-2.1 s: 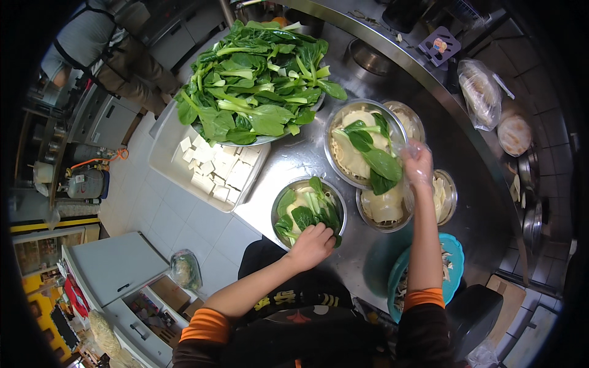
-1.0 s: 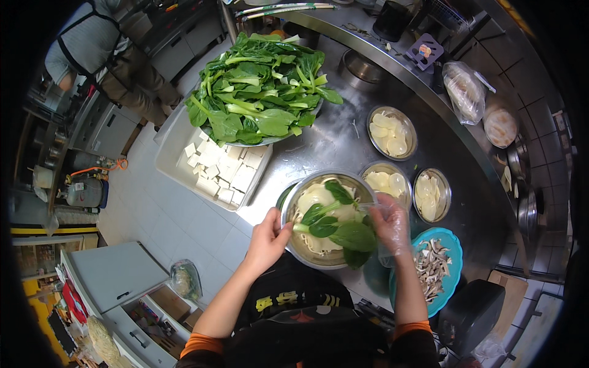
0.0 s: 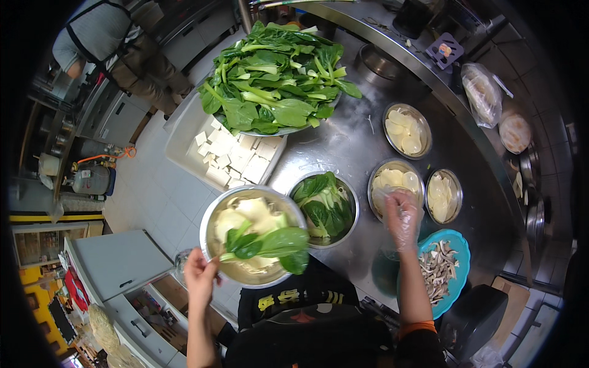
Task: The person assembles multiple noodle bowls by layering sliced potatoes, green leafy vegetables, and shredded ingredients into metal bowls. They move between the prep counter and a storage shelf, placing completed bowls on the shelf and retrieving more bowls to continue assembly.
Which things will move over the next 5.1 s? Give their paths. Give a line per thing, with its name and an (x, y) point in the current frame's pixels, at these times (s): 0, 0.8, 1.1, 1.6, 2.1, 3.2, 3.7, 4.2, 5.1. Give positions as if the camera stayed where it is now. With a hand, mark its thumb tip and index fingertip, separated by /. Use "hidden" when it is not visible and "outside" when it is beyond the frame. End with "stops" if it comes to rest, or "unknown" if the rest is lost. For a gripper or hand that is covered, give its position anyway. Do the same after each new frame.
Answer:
metal bowl of noodles and vegetables: (254, 236) (327, 206) stops
handful of leafy greens: hidden hidden (290, 75) (326, 211) (331, 204) (332, 199) (324, 202) stops
handful of leafy greens: hidden hidden hidden hidden hidden hidden (319, 23) (350, 195) hidden
left hand: (218, 257)/(213, 257) (301, 223)/(291, 229) (301, 223)/(292, 227) (295, 216)/(289, 220) (298, 221)/(291, 198) (321, 211)/(325, 202) (312, 238)/(317, 231) (295, 239)/(298, 233) (322, 234)/(319, 198)
right hand: (387, 200)/(388, 200) (274, 114)/(277, 62) (286, 69)/(283, 65) (368, 216)/(367, 203) (374, 197)/(367, 190) (302, 52)/(305, 24) (345, 42)/(347, 37) (372, 189)/(373, 189) (416, 206)/(420, 198)

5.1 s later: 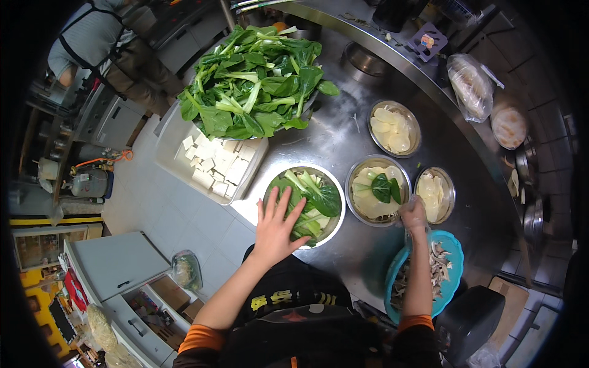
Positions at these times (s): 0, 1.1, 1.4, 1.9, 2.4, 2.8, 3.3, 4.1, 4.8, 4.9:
metal bowl of noodles and vegetables: (378, 190) (313, 198) (315, 193) (310, 191) stops
metal bowl of noodles and vegetables: (395, 129) (395, 129) (395, 129) (395, 129) (395, 129) (395, 129) (395, 129) (393, 125) (399, 140) (396, 151)
handful of leafy greens: hidden hidden (247, 68) (305, 165) (311, 188) (312, 194) stops
small green leaf: hidden hidden hidden hidden (261, 177) (261, 177) (261, 177) (244, 238) hidden hidden
left hand: (304, 236)/(299, 199) (276, 204)/(276, 208) (281, 190)/(278, 189) (261, 185)/(270, 183) (292, 198)/(276, 170) (300, 222)/(291, 190) (265, 223)/(265, 214) (242, 244)/(238, 243) (270, 201)/(261, 197) (277, 208)/(266, 207)
right hand: (406, 206)/(410, 198) (320, 118)/(325, 78) (254, 75)/(251, 59) (337, 183)/(330, 166) (345, 203)/(341, 182) (361, 196)/(358, 188) (333, 122)/(329, 115) (377, 152)/(383, 160) (415, 168)/(413, 169) (423, 178)/(421, 178)

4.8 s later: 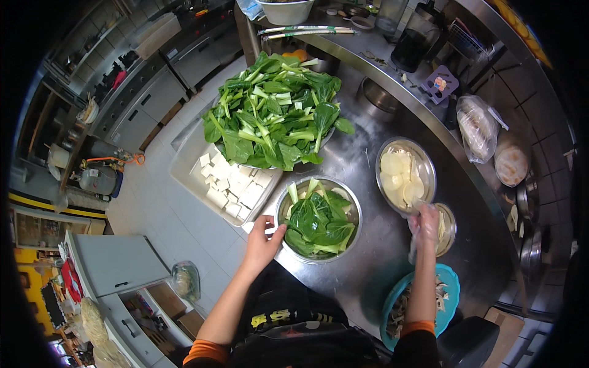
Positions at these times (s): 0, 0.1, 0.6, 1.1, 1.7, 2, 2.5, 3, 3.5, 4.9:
metal bowl of noodles and vegetables: (406, 176) (403, 187) (314, 222) (319, 219) stops
handful of leafy greens: hidden hidden hidden (282, 132) (307, 238) (307, 238) (307, 238) (307, 238) hidden hidden
handful of leafy greens: hidden hidden hidden hidden hidden (319, 125) (335, 136) (334, 208) (330, 212) hidden
left hand: (281, 226)/(272, 221) (286, 234)/(276, 232) (288, 241)/(278, 223) (290, 237)/(283, 215) (282, 223)/(273, 204) (291, 226)/(275, 205) (287, 221)/(274, 203) (288, 218)/(276, 194) (293, 215)/(282, 193) (274, 214)/(270, 194)
right hand: (419, 203)/(417, 204) (426, 214)/(423, 214) (385, 192)/(387, 190) (283, 130)/(275, 110) (337, 199)/(330, 173) (317, 132)/(337, 100) (349, 147)/(348, 132) (345, 221)/(340, 201) (342, 104)/(352, 93) (396, 193)/(396, 177)

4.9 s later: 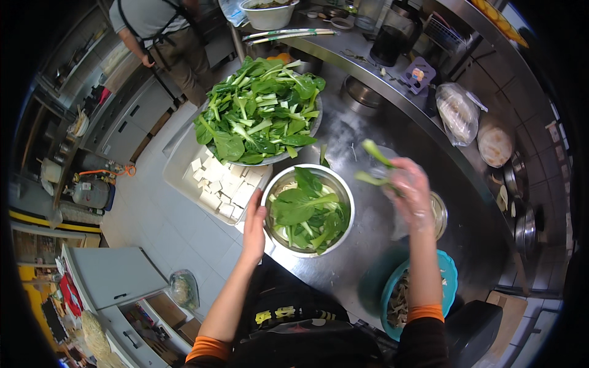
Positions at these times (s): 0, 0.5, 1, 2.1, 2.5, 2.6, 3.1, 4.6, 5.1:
metal bowl of noodles and vegetables: (436, 216) (420, 218) (377, 217) (313, 207) stops
bok choy stalks: (379, 169) (430, 214) (398, 196) (331, 195) hidden hidden hidden hidden hidden
handful of leafy greens: hidden hidden hidden (272, 88) (304, 185) (301, 212) (306, 214) stops
left hand: (267, 210)/(261, 192) (257, 205)/(255, 192) (274, 215)/(275, 205) (285, 210)/(282, 200) (262, 202)/(279, 203) (258, 202)/(277, 203) (278, 204)/(283, 203) (297, 249)/(262, 189) (290, 237)/(260, 196)
right hand: (383, 180)/(381, 165) (437, 220)/(440, 219) (411, 201)/(414, 186) (275, 90)/(277, 81) (337, 184)/(325, 154) (349, 197)/(337, 175) (328, 141)/(324, 123) (312, 152)/(316, 151) (362, 116)/(359, 120)

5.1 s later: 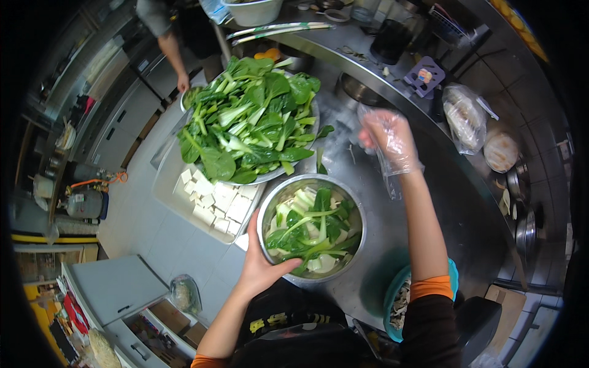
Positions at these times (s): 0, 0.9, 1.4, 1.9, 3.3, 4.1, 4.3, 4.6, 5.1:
metal bowl of noodles and vegetables: (311, 227) (311, 227) (311, 227) (311, 227) (241, 284) (105, 139) (122, 110) (143, 69) (178, 1)
handful of leafy greens: hidden hidden (277, 151) (314, 216) hidden hidden hidden hidden hidden
left hand: (291, 256)/(256, 213) (273, 241)/(271, 226) (271, 235)/(276, 225) (257, 224)/(268, 214) (173, 278)/(186, 261) (77, 147)/(92, 144) (98, 111)/(111, 110) (125, 65)/(137, 64) (151, 8)/(158, 8)
right hand: (364, 122)/(360, 125) (330, 140)/(328, 133) (275, 164)/(285, 160) (374, 220)/(371, 196) (285, 307)/(291, 293) (130, 158)/(136, 153) (137, 137)/(144, 131) (148, 98)/(153, 97) (191, 16)/(192, 17)

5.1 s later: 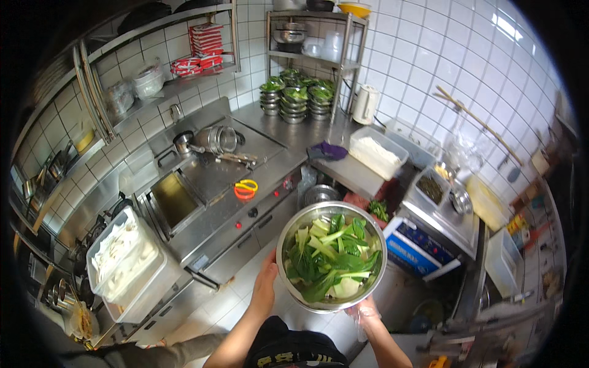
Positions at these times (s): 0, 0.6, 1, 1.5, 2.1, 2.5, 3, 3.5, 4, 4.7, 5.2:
metal bowl of noodles and vegetables: (331, 256) (308, 130) (257, 112) (242, 105) (254, 88) (256, 86) (257, 82) (257, 82) (257, 82) hidden hidden
left hand: (273, 264)/(280, 250) (272, 125)/(277, 132) (240, 110)/(245, 116) (227, 100)/(233, 109) (241, 90)/(248, 102) (240, 88)/(247, 100) (251, 83)/(248, 98) (254, 98)/(257, 103) (243, 167)/(243, 170) (221, 358)/(210, 367) outside
right hand: (346, 290)/(345, 286) (322, 157)/(320, 159) (273, 134)/(273, 133) (251, 126)/(253, 128) (266, 125)/(267, 130) (278, 136)/(278, 142) (293, 137)/(290, 142) (290, 142)/(289, 146) (256, 169)/(254, 173) (205, 333)/(206, 337) outside

